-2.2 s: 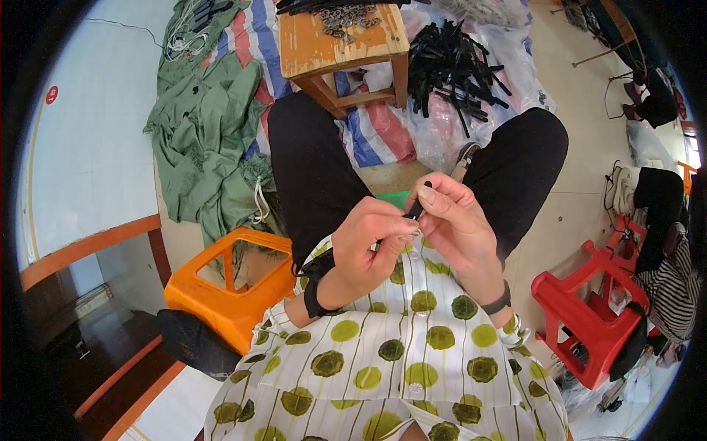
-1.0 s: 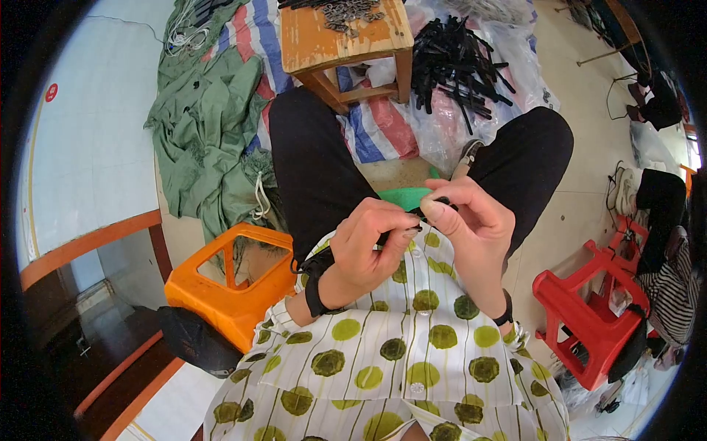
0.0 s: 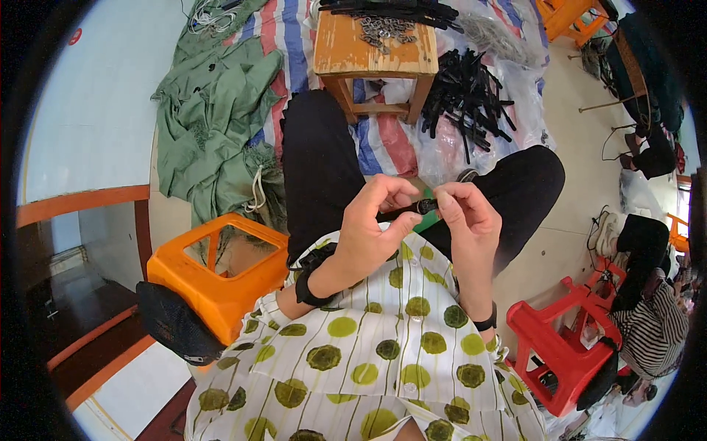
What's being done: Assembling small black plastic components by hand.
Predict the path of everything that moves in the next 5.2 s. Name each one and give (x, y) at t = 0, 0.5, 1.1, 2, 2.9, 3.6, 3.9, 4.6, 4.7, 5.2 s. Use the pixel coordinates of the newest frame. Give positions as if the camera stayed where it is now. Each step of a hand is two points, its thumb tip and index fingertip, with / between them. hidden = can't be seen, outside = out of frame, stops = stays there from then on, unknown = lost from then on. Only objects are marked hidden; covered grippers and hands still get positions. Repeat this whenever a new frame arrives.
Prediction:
black strap with metal buckle: (420, 207) (422, 205) (426, 201) (434, 204) (420, 195) (419, 203) (419, 198) stops
left hand: (414, 214)/(413, 194) (416, 217)/(413, 215) (416, 217)/(418, 212) (419, 222)/(428, 227) (411, 211)/(413, 207) (407, 214)/(419, 197) (406, 210)/(419, 193) (426, 217)/(421, 197) (429, 218)/(420, 202) (425, 214)/(419, 205)
right hand: (441, 200)/(440, 193) (435, 198)/(445, 182) (441, 184)/(436, 185) (449, 175)/(440, 189) (443, 192)/(436, 191) (423, 210)/(420, 216) (419, 212)/(418, 216) (435, 209)/(429, 207) (434, 210)/(429, 208) (433, 210)/(425, 211)

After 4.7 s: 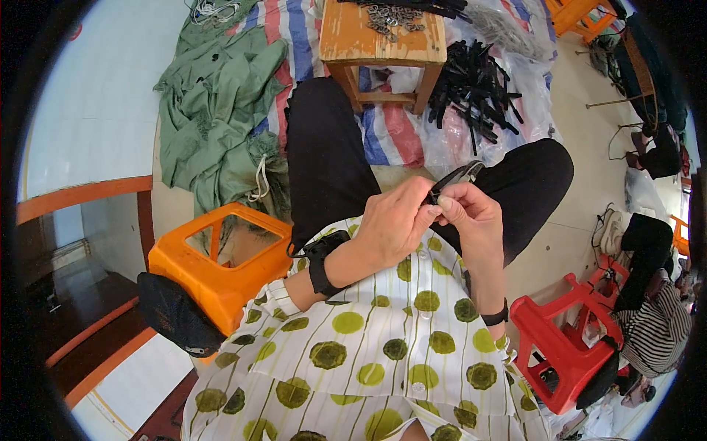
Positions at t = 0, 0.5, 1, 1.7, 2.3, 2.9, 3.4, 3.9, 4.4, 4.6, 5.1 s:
black strap with metal buckle: (435, 191) (434, 188) (441, 192) (436, 195) (440, 189) (279, 103) (330, 135) (335, 95) hidden hidden hidden
left hand: (438, 209)/(429, 193) (434, 205)/(428, 196) (440, 207)/(417, 211) (423, 209)/(435, 211) (428, 198)/(436, 209) (284, 116)/(294, 108) (330, 141)/(329, 141) (348, 111)/(345, 103) (364, 11)/(366, 4) (383, 5)/outside outside
right hand: (443, 201)/(439, 198) (442, 200)/(434, 202) (467, 184)/(453, 190) (449, 166)/(452, 165) (463, 160)/(450, 171) (439, 173)/(432, 182) (448, 186)/(444, 193) (454, 193)/(450, 200) (441, 189)/(432, 197) (442, 185)/(431, 192) (440, 178)/(424, 187)

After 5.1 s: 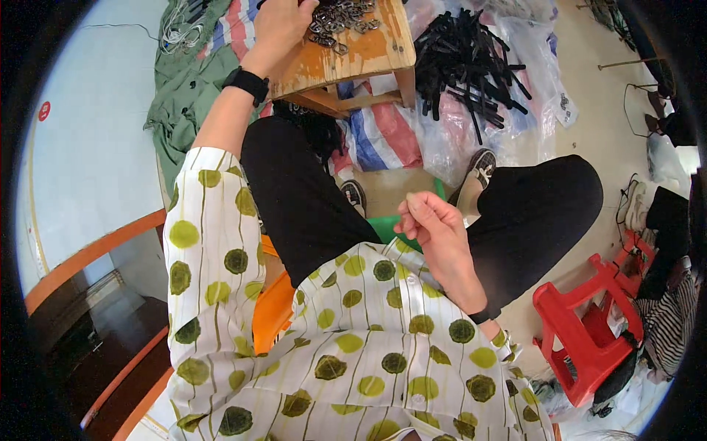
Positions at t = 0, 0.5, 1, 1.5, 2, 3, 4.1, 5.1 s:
black strap: hidden (408, 216) (408, 189) (415, 206) (412, 208) (422, 201) (397, 199) (397, 203)
small metal buckle: hidden hidden hidden hidden (350, 59) (418, 187) (417, 209) (430, 201)
left hand: (314, 1)/(307, 1) (366, 167)/(375, 164) (366, 165)/(368, 161) (354, 63)/(353, 43) (348, 76)/(351, 59) (407, 195)/(408, 193) (396, 218)/(405, 200) (378, 218)/(394, 187)
right hand: (416, 201)/(400, 212) (453, 179)/(412, 187) (433, 213)/(424, 187) (447, 198)/(435, 199) (441, 190)/(430, 199) (436, 191)/(435, 203) (432, 203)/(424, 211) (439, 208)/(438, 192)

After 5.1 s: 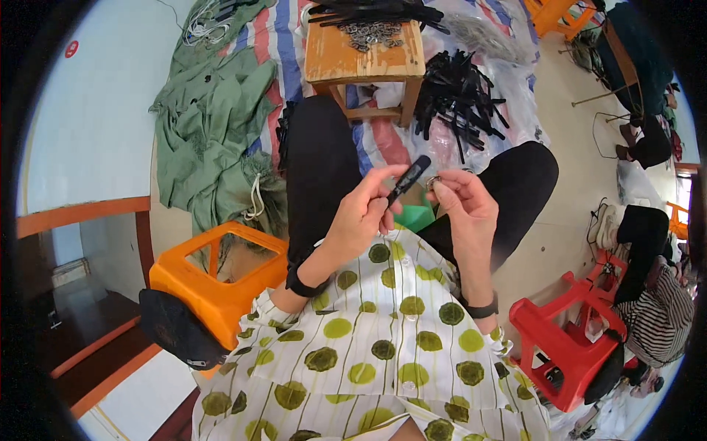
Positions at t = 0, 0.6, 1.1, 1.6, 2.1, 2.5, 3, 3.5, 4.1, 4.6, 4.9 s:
black strap: (402, 185) (413, 197) (411, 200) (410, 202) (406, 202) (399, 208) (398, 202) (405, 208) (402, 208) (399, 202) (393, 204)
small metal buckle: (432, 182) (434, 184) (430, 190) (427, 193) (408, 201) (412, 205) hidden hidden (405, 207) (403, 199) (398, 203)
left hand: (383, 199)/(401, 171) (398, 203)/(411, 188) (397, 207)/(410, 192) (397, 209)/(408, 193) (401, 211)/(401, 195) (408, 214)/(405, 194) (400, 206)/(395, 196) (414, 216)/(409, 201) (409, 215)/(398, 205) (407, 208)/(400, 198) (385, 190)/(399, 193)
right hand: (440, 188)/(439, 176) (444, 186)/(441, 176) (438, 188)/(434, 181) (433, 190)/(428, 182) (415, 202)/(411, 192) (421, 195)/(418, 197) (420, 191)/(418, 198) (423, 193)/(423, 210) (430, 185)/(426, 211) (435, 178)/(425, 203) (443, 183)/(423, 191)

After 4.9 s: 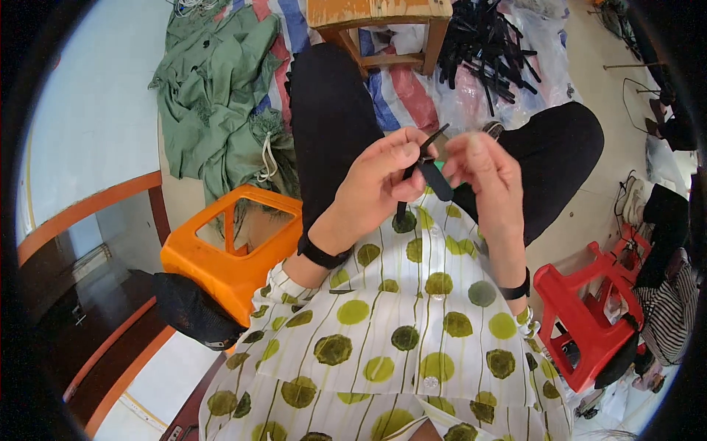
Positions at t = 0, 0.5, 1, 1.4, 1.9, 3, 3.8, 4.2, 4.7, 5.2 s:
black strap: (420, 163) (433, 183) (439, 189) (438, 185) (445, 172) (442, 163) (443, 166) (442, 161) (441, 158) (437, 156)
small metal buckle: (425, 161) (434, 183) (443, 170) (441, 171) (441, 177) (437, 180) (437, 173) (436, 171) (436, 171) (432, 165)
left hand: (410, 145)/(426, 149) (429, 159)/(445, 181) (439, 174)/(430, 149) (434, 177)/(433, 162) (435, 175)/(434, 165) (436, 178)/(427, 166) (434, 175)/(428, 167) (431, 173)/(422, 164) (431, 177)/(431, 165) (426, 168)/(422, 161)
right hand: (480, 139)/(455, 148) (451, 160)/(453, 149) (456, 145)/(454, 154) (457, 141)/(452, 150) (468, 144)/(457, 139) (448, 176)/(452, 157) (456, 152)/(453, 158) (451, 161)/(456, 159) stops

